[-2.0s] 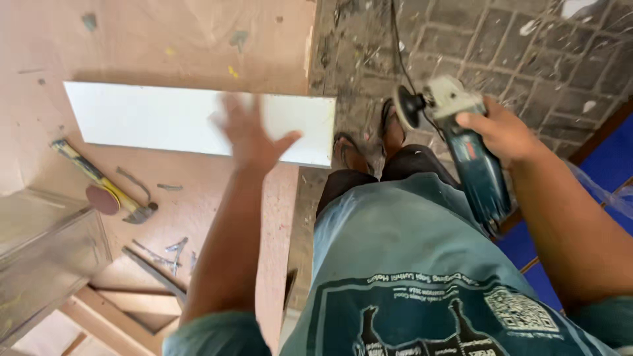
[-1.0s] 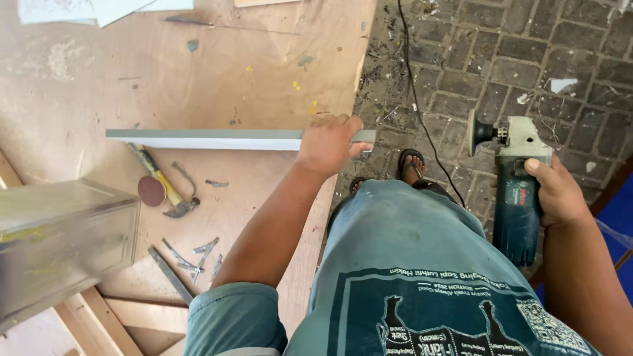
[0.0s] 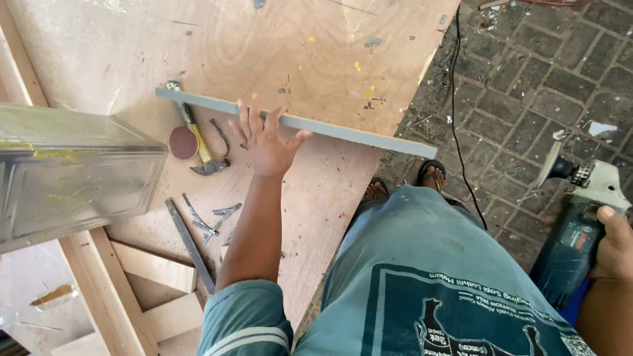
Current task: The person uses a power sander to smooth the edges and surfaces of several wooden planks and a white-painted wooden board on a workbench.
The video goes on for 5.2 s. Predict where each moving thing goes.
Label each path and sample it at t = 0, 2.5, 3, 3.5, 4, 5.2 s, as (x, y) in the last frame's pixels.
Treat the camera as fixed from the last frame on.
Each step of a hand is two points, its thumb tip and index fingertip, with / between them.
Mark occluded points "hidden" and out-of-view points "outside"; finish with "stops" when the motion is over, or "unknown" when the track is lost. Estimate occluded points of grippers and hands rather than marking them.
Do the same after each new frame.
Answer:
white-painted wooden board: (295, 123) (187, 24) (187, 24) (187, 24) (187, 24) hidden
blue and silver power sander: (582, 225) hidden hidden hidden (585, 138) (409, 213)
long bare wooden plank: hidden outside outside (270, 63) (362, 150) (383, 148)
left hand: (311, 131)/(283, 108) outside outside (324, 144)/(323, 159) (313, 228)/(309, 246) (325, 211)/(300, 201)

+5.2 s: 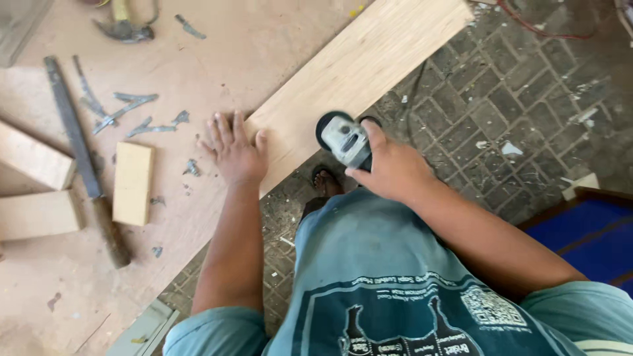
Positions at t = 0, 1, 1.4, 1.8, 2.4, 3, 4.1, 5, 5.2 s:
blue and silver power sander: (358, 151) (506, 33) (462, 42) outside (367, 40) (331, 81) (239, 172) stops
long bare wooden plank: (351, 77) (346, 69) (346, 75) (346, 71) (344, 79) (316, 94) (301, 115) (294, 120) (296, 118)
left hand: (264, 131)/(238, 112) (263, 138)/(238, 116) (264, 137)/(240, 117) (268, 136)/(242, 118) (268, 138)/(242, 116) (241, 174)/(220, 170) (267, 191)/(276, 193) stops
right hand: (353, 168)/(370, 120) (486, 32)/outside (439, 48)/(479, 3) outside (353, 60)/(373, 17) (317, 93)/(332, 41) (238, 191)/(221, 145) stops

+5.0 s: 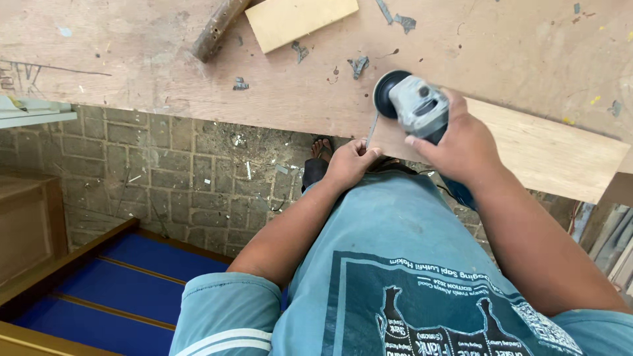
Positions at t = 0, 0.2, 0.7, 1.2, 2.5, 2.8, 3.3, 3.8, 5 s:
blue and silver power sander: (431, 127) (434, 126) (437, 114) (434, 118) (420, 161) (426, 152) (429, 147) (430, 133) outside
long bare wooden plank: (502, 141) (503, 141) (503, 141) (505, 141) (499, 140) (499, 140) (500, 140) (502, 142) (480, 146)
left hand: (380, 151)/(375, 153) (379, 152)/(375, 153) (379, 152)/(374, 152) (381, 152)/(374, 154) (356, 167)/(367, 145) (358, 166)/(369, 145) (356, 166)/(369, 147) (360, 161)/(369, 147) (373, 142)/(367, 151)
right hand: (413, 137)/(446, 92) (412, 138)/(446, 93) (414, 129)/(450, 87) (415, 130)/(448, 87) (411, 180)/(421, 127) (411, 171)/(427, 120) (412, 168)/(432, 117) (411, 152)/(437, 102) (632, 184)/outside

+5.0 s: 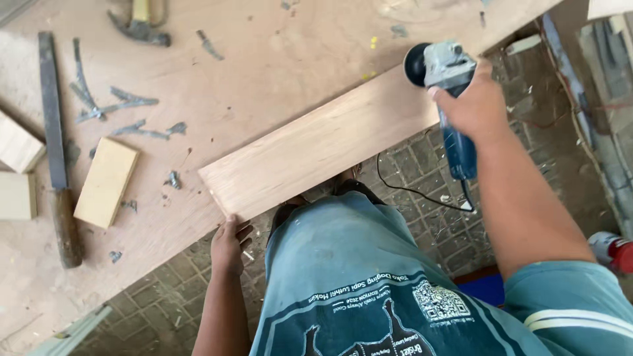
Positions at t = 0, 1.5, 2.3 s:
blue and silver power sander: (453, 97) (488, 109) (500, 132)
long bare wooden plank: (328, 140) (340, 135) (343, 130)
left hand: (231, 216)/(243, 219) (278, 158)/(234, 145) (274, 165)/(236, 145)
right hand: (435, 93)/(476, 67) (469, 112)/(504, 80) (480, 124)/(526, 99)

